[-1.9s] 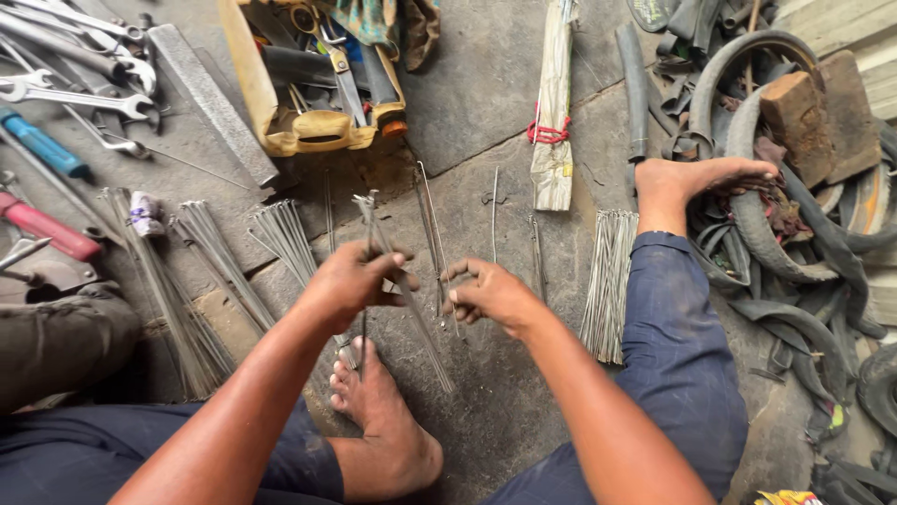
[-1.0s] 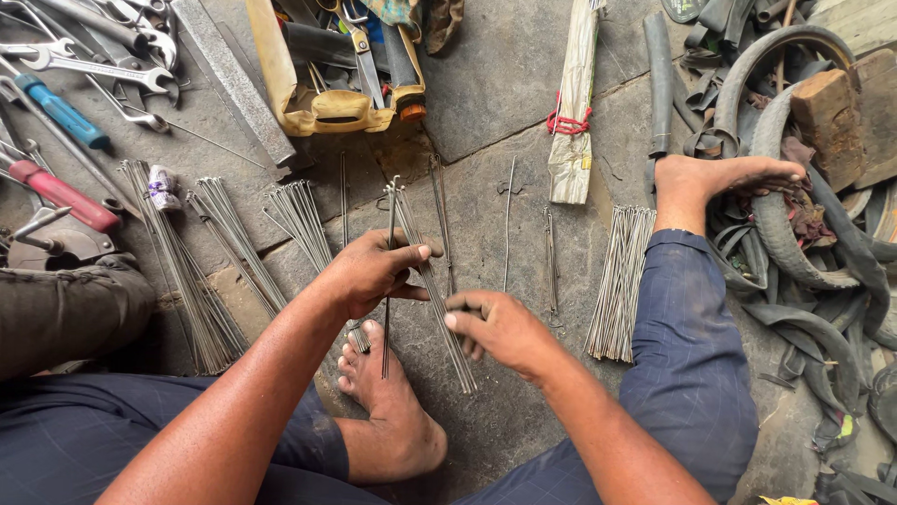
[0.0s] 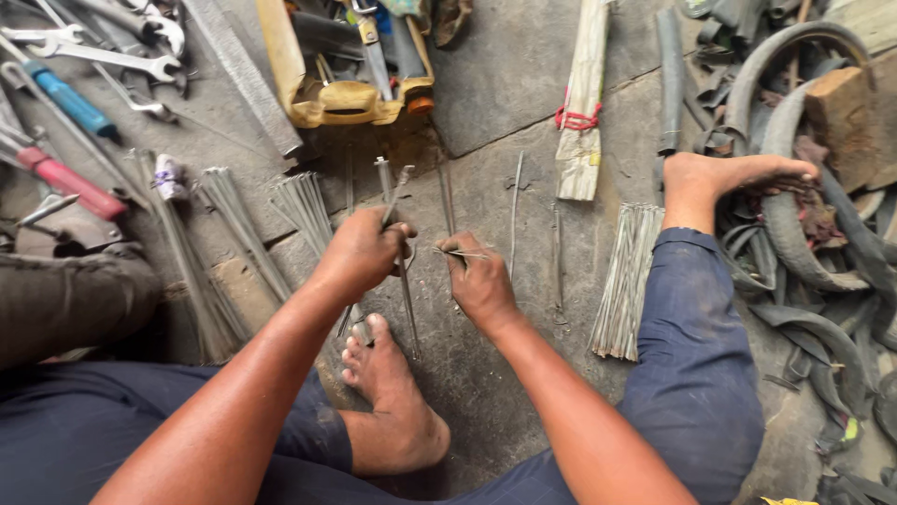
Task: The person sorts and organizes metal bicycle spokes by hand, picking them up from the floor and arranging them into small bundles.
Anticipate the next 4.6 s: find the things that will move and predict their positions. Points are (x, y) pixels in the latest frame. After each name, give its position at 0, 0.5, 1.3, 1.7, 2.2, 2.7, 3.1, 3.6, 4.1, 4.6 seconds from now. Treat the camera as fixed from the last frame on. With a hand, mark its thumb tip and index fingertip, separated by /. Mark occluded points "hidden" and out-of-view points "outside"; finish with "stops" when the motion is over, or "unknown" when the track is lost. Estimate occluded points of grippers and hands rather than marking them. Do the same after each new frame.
small bunch of shiny spokes: (401, 267) (405, 261) (423, 280) (430, 281) (437, 293) (447, 273) (402, 231) (402, 220) (385, 248) (385, 278)
small bunch of dark spokes: (378, 241) (383, 238) (385, 261) (393, 267) (397, 271) (454, 251) (399, 215) (394, 209) (363, 230) (352, 260)
long slightly bent spoke: (514, 220) (514, 220) (514, 220) (514, 220) (514, 220) (514, 220) (514, 220) (514, 220) (518, 226) (462, 229)
left hand: (404, 226)/(408, 233) (415, 228)/(422, 229) (426, 233)/(433, 241) (439, 244)/(446, 253) (441, 249)/(442, 259) (444, 267)/(457, 248) (408, 234)/(415, 221) (412, 219)/(413, 213) (393, 220)/(394, 230) (381, 243)/(384, 255)
right hand: (445, 251)/(441, 242) (437, 233)/(435, 231) (434, 301)/(428, 304) (447, 308)/(440, 312) (444, 315)/(435, 314) (435, 271)/(432, 270) (482, 251)/(481, 250) (454, 260)/(458, 265) (508, 252)/(527, 235) (416, 267)/(421, 266)

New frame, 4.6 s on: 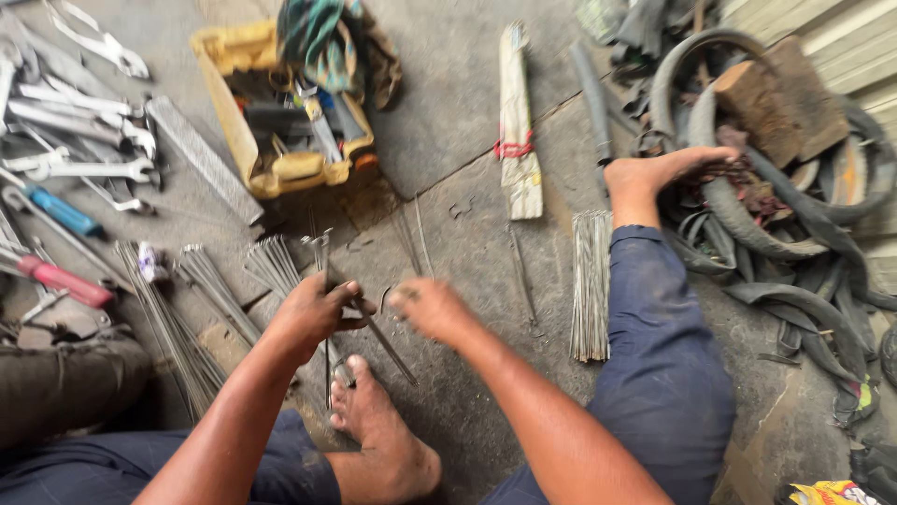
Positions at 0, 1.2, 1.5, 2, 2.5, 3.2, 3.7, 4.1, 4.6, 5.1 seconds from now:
small bunch of shiny spokes: (364, 314) (471, 226) (469, 173) (443, 135) stops
small bunch of dark spokes: (327, 302) (349, 394) (352, 382) (339, 362) (327, 355) (338, 361) (352, 358) (368, 346) (368, 323) (365, 313)
pair of rusty spokes: (408, 247) (408, 247) (408, 247) (408, 247) (408, 247) (408, 247) (408, 247) (408, 247) (408, 247) (369, 290)
left hand: (354, 282)/(358, 293) (338, 347)/(357, 343) (352, 350)/(369, 350) (332, 326)/(355, 321) (321, 320)/(342, 315) (320, 314)/(340, 307) (344, 324)/(358, 325) (364, 318)/(367, 321) (368, 311)/(354, 294) (368, 297)/(366, 290)
right hand: (392, 300)/(399, 298) (472, 246)/(478, 240) (468, 190)/(474, 181) (480, 163)/(481, 149) (468, 244)/(470, 241) (411, 283)/(435, 269) (417, 288)/(421, 285) (421, 307)/(422, 302) (405, 304)/(408, 308) (402, 314)/(394, 317)

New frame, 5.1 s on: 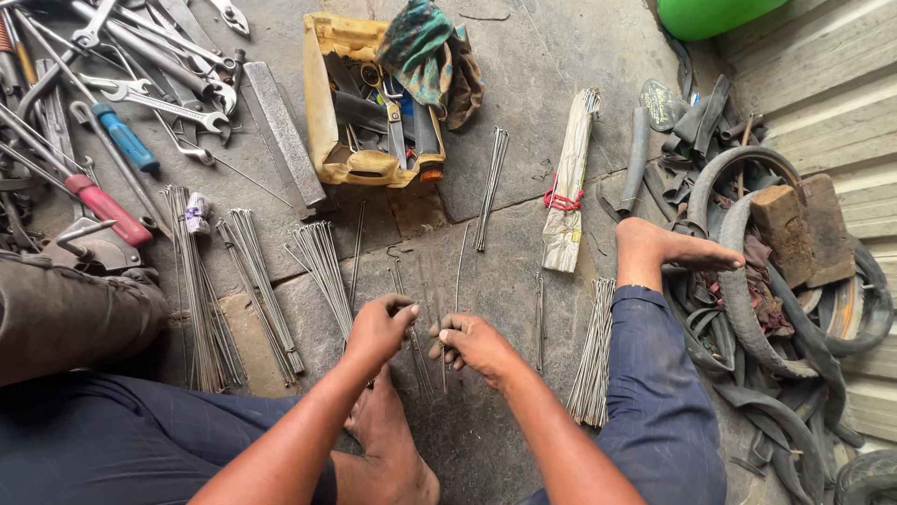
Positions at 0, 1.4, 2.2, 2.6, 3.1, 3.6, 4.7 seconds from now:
small bunch of dark spokes: (408, 325) (414, 333) (388, 295) (409, 308) (410, 313) (417, 310) (367, 305)
pair of rusty spokes: (432, 302) (441, 307) (502, 324) (509, 307) stops
left hand: (416, 311)/(412, 305) (420, 300)/(419, 304) (380, 273)/(380, 272) (410, 297)/(415, 294) (409, 295)/(415, 290) (417, 300)/(427, 297) (370, 290)/(376, 293)
right hand: (441, 333)/(432, 335) (445, 345)/(442, 351) (502, 341)/(506, 342) (422, 355)/(414, 362) (422, 361)/(412, 364) (421, 363)/(416, 369) (412, 351)/(424, 351)

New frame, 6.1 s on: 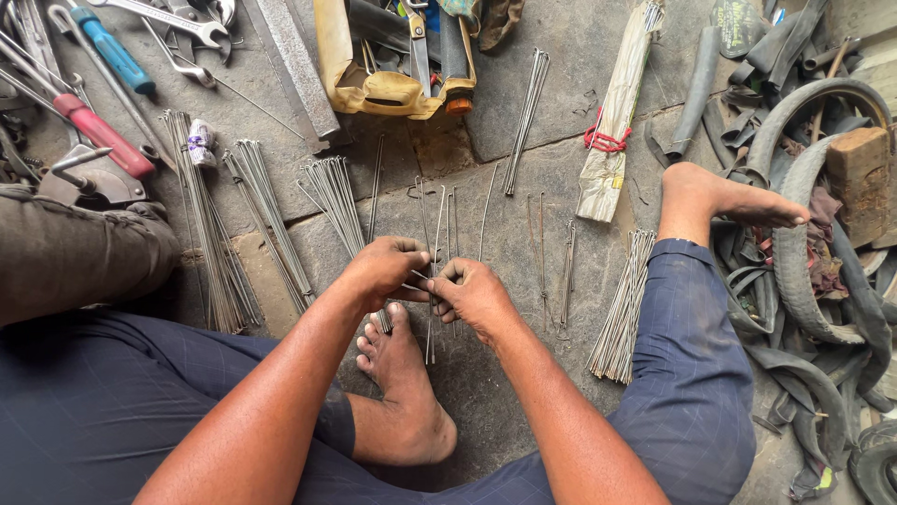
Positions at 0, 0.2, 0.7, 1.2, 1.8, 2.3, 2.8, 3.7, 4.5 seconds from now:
small bunch of dark spokes: (418, 278) (419, 275) (427, 278) (440, 267) (449, 258) (447, 255) (445, 257) (388, 242) (417, 264)
left hand: (426, 254)/(431, 263) (428, 250)/(431, 260) (435, 263)/(437, 274) (438, 248)/(452, 246) (448, 253)/(462, 248) (446, 245)/(458, 229) (440, 244)/(451, 231) (393, 234)/(398, 235) (421, 264)/(424, 265)
right hand: (428, 281)/(436, 287) (429, 275)/(435, 285) (468, 243)/(480, 229) (440, 300)/(441, 307) (445, 293)/(440, 305) (448, 300)/(442, 308) (447, 298)/(440, 305) (482, 273)/(488, 275) (440, 279)/(463, 269)

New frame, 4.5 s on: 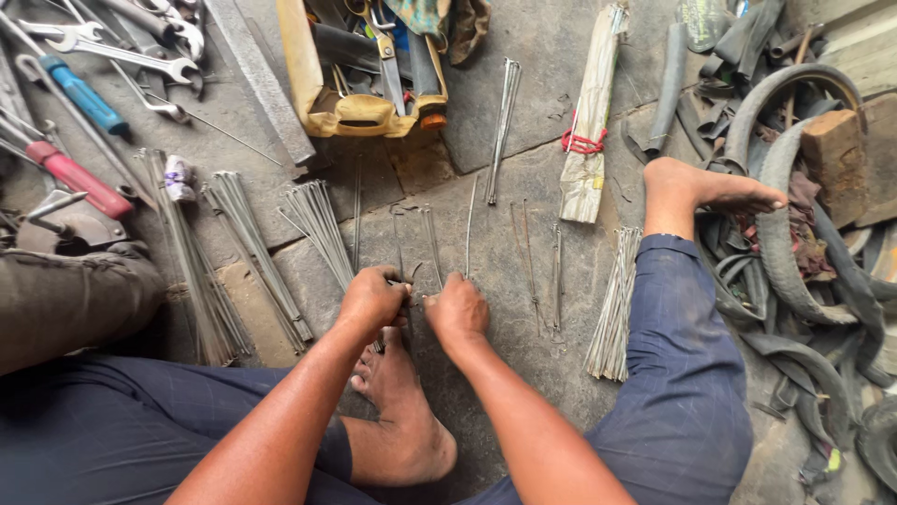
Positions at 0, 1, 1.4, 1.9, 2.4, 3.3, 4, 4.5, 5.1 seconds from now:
small bunch of dark spokes: (402, 288) (396, 262) (413, 282) (421, 300) (432, 306) stops
long slightly bent spoke: (468, 245) (468, 245) (468, 245) (474, 250) (468, 249) (450, 395) (444, 356) (441, 334) hidden
left hand: (408, 286)/(411, 287) (399, 260)/(400, 266) (410, 271)/(413, 279) (419, 285)/(420, 288) (424, 259)/(408, 252) (404, 234)/(429, 255) (389, 238)/(398, 253) (405, 244)/(420, 265) (373, 224)/(386, 238)
right hand: (430, 299)/(452, 287) (493, 285)/(494, 291) (468, 295)/(477, 301) (467, 291)/(472, 289) (469, 296)/(466, 284) (450, 387)/(423, 393) (450, 352)/(427, 342) (452, 349)/(428, 337) (452, 358)/(430, 334)

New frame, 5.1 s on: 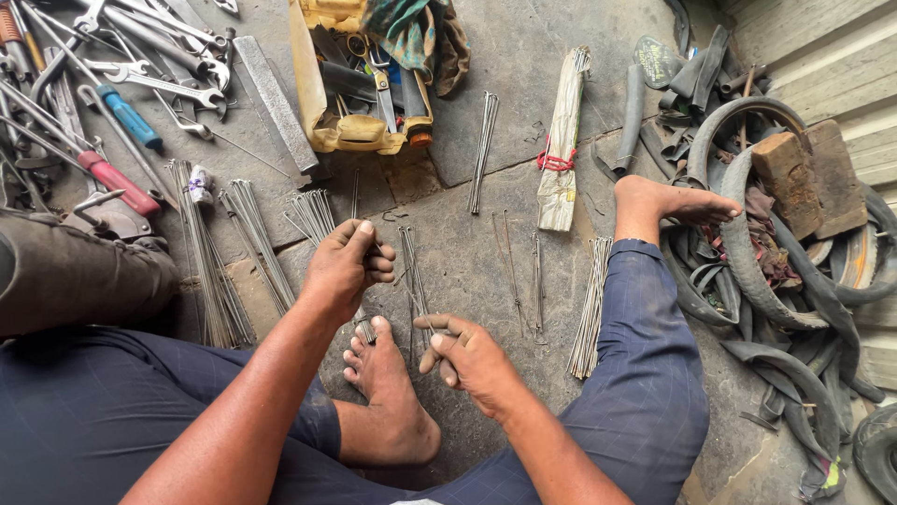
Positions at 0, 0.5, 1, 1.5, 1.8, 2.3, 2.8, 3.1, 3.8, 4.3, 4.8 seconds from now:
long slightly bent spoke: hidden hidden (421, 297) (413, 286) (408, 279) (400, 268) (401, 265) (415, 301) (438, 288) (498, 236) (461, 246)
thick fanned bundle of spokes: (318, 227) (318, 227) (318, 227) (318, 227) (318, 227) (318, 227) (318, 227) (318, 227) (325, 269) (476, 226) (513, 221)
left hand: (368, 224)/(379, 237) (384, 231)/(394, 245) (406, 241)/(416, 260) (379, 224)/(393, 241) (404, 248)/(414, 256) (399, 253)/(413, 255) (405, 258)/(420, 256) (417, 268)/(423, 271) (335, 263)/(321, 272) (460, 242)/(457, 231) (467, 243)/(467, 234)
right hand: (434, 338)/(417, 321) (435, 324)/(415, 319) (429, 310)/(410, 320) (428, 326)/(414, 341) (431, 319)/(415, 333) (424, 337)/(406, 330) (425, 343)/(408, 335) (422, 341)/(410, 342) (434, 320)/(425, 314) (472, 248)/(474, 242) (464, 252)/(464, 245)

